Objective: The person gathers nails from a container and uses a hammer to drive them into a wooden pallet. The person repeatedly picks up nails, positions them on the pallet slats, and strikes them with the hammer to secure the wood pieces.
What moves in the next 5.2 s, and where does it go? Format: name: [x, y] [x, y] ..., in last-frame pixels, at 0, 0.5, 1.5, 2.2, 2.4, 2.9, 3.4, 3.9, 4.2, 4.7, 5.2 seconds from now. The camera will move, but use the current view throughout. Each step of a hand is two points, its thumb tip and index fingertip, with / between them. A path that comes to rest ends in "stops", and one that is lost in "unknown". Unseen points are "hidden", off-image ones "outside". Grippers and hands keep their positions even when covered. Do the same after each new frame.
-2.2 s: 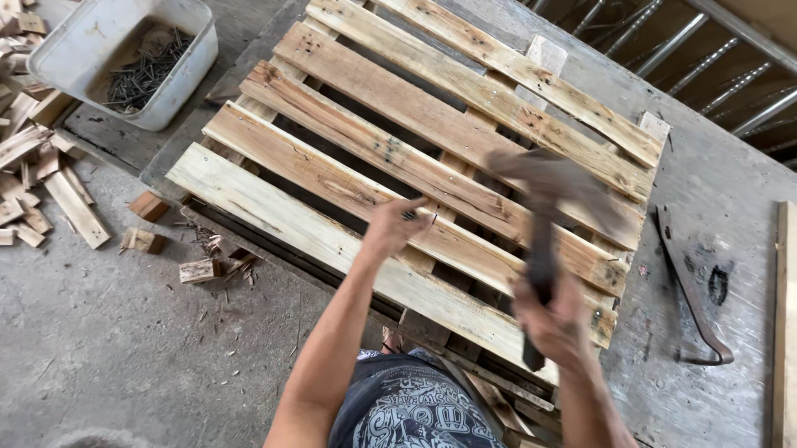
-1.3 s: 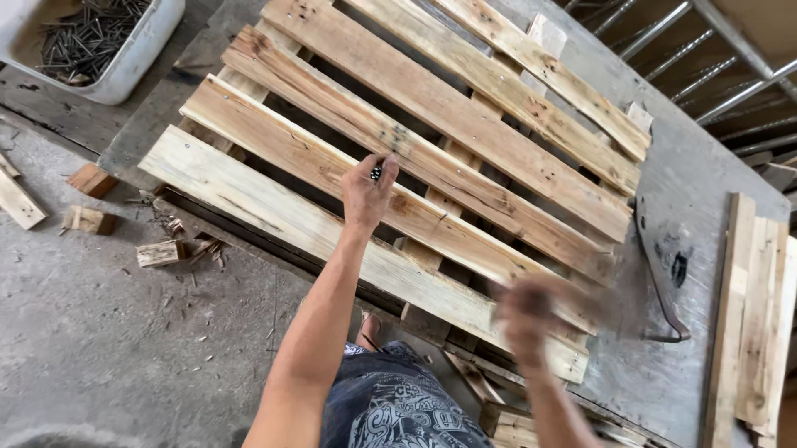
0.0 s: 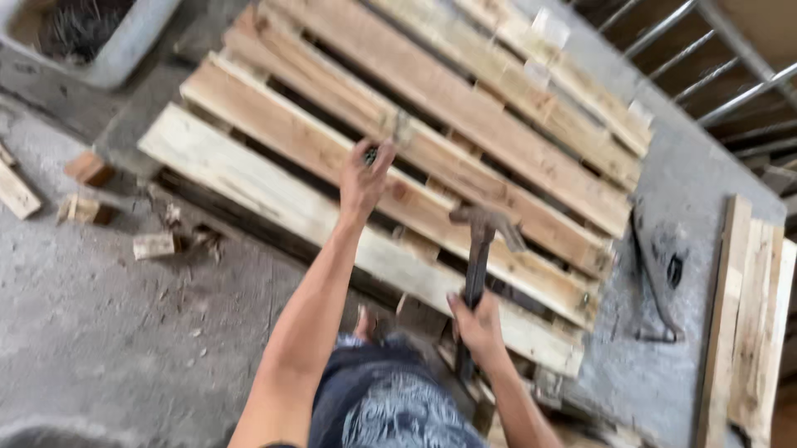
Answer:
rusty claw hammer: [477, 268] [471, 278] [490, 253] [507, 263] [532, 269] [475, 265] [577, 341] [674, 372] [500, 273] [466, 292] [556, 327]
handful of nails: [370, 156] [398, 202] [392, 250] [415, 223] [416, 221] [416, 225] [372, 197] [378, 200] [377, 202] [379, 209] [371, 240]
left hand: [386, 141]/[387, 157] [391, 173]/[405, 175] [394, 219]/[400, 226] [427, 224]/[427, 215] [427, 220]/[426, 214] [427, 227]/[429, 218] [387, 188]/[385, 186] [390, 190]/[387, 186] [390, 198]/[386, 187] [392, 199]/[389, 190] [371, 217]/[381, 215]
right hand: [450, 289]/[459, 297] [449, 303]/[457, 309] [442, 288]/[454, 281] [480, 296]/[486, 283] [503, 303]/[510, 293] [468, 295]/[478, 279] [536, 329]/[550, 312] [613, 365]/[628, 359] [480, 318]/[487, 317] [441, 314]/[449, 317] [494, 340]/[498, 341]

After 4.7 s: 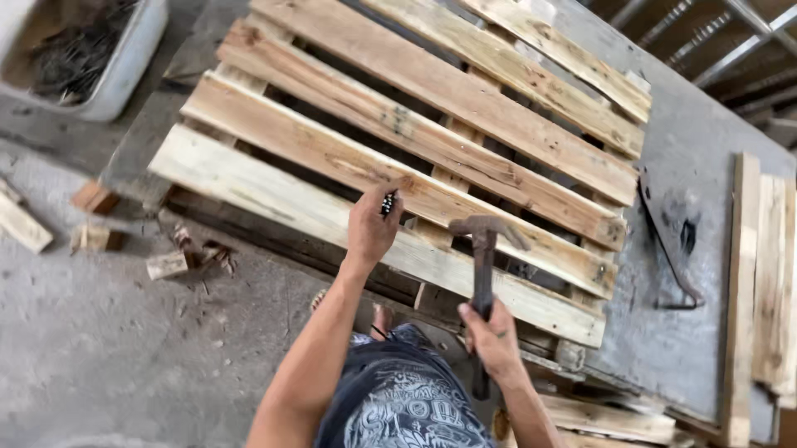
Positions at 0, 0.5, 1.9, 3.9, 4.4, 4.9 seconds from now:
rusty claw hammer: [483, 276] [579, 301] [526, 333] [663, 357] [478, 340] [454, 319]
handful of nails: [389, 204] [384, 236] [414, 264] [375, 197] [379, 205] hidden
left hand: [401, 193]/[397, 184] [382, 213]/[391, 210] [429, 266]/[426, 259] [393, 189]/[385, 193] [397, 196]/[386, 199] [401, 206]/[385, 212]
right hand: [461, 301]/[469, 304] [519, 320]/[522, 320] [475, 366]/[481, 362] [575, 389]/[568, 382] [462, 374]/[466, 373] [432, 344]/[443, 343]

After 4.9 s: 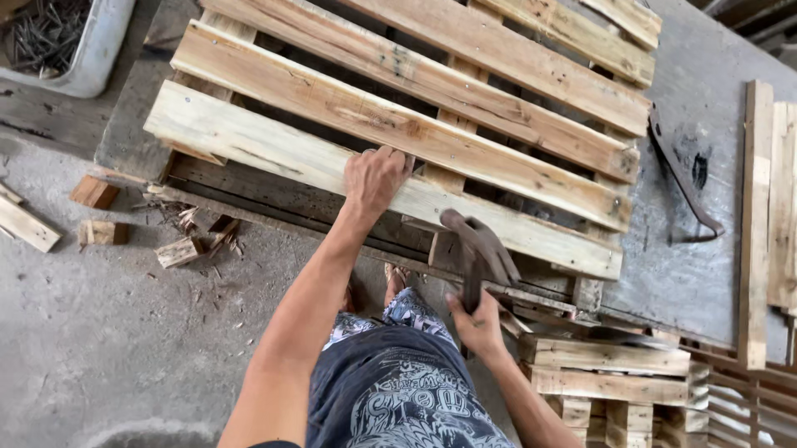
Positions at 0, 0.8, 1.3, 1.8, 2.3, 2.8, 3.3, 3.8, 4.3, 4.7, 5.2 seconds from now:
rusty claw hammer: [472, 268] [544, 337] [729, 242] [499, 244] [572, 306] [697, 243] [495, 185] [551, 200] [498, 194] [537, 223] [653, 324]
handful of nails: hidden hidden hidden hidden [440, 236] [479, 331] [448, 329] [453, 324] [463, 322] [455, 322] [530, 272]
wooden pallet: [430, 81] [444, 95] [465, 101] [456, 100] [463, 96] stops
left hand: [407, 160]/[391, 167] [388, 170]/[372, 185] [361, 138]/[350, 158] [365, 140]/[355, 157] [440, 214]/[444, 206] [484, 309]/[486, 304] [449, 309]/[454, 301] [460, 311]/[461, 301] [472, 309]/[473, 311] [466, 309]/[466, 309] [552, 276]/[545, 273]
right hand: [452, 294]/[463, 292] [524, 356]/[532, 354] [648, 282]/[649, 282] [498, 284]/[502, 279] [553, 331]/[552, 334] [684, 292]/[656, 276] [499, 195]/[501, 210] [566, 220]/[549, 234] [508, 193]/[497, 213] [540, 238]/[535, 252] [621, 342]/[621, 341]

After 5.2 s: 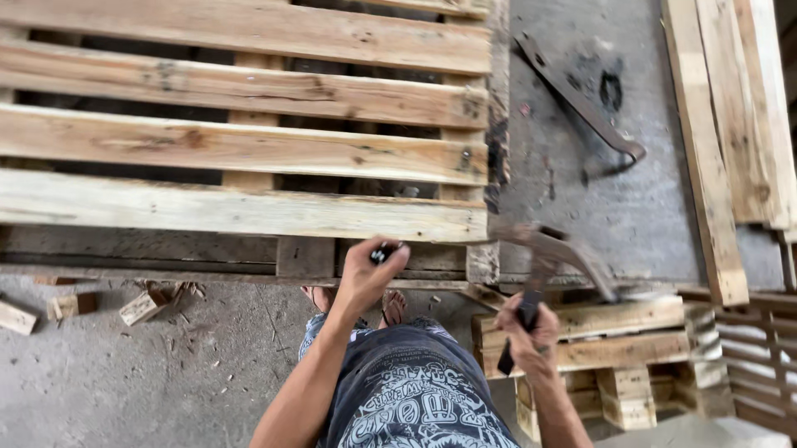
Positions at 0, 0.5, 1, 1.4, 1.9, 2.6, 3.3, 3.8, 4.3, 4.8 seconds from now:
rusty claw hammer: [538, 280] [579, 302] [577, 285] [528, 278] [511, 277] [540, 276] [733, 282] [507, 274] [504, 276] [499, 274]
handful of nails: [381, 254] [452, 224] [452, 231] [455, 227] [403, 179] [407, 178] [407, 178] [402, 177] [425, 209] [414, 200]
left hand: [404, 253]/[403, 251] [474, 225]/[472, 218] [464, 234]/[469, 228] [465, 231]/[470, 223] [420, 171]/[409, 177] [422, 169]/[406, 175] [421, 172]/[409, 177] [417, 167]/[409, 169] [419, 187]/[427, 186] [442, 201]/[438, 195]
right hand: [504, 309]/[509, 307] [557, 325]/[552, 314] [549, 318]/[552, 305] [521, 306]/[530, 304] [509, 302]/[518, 299] [528, 304]/[533, 304] [639, 315]/[640, 312] [488, 294]/[498, 290] [486, 293]/[497, 298] [480, 292]/[489, 297]

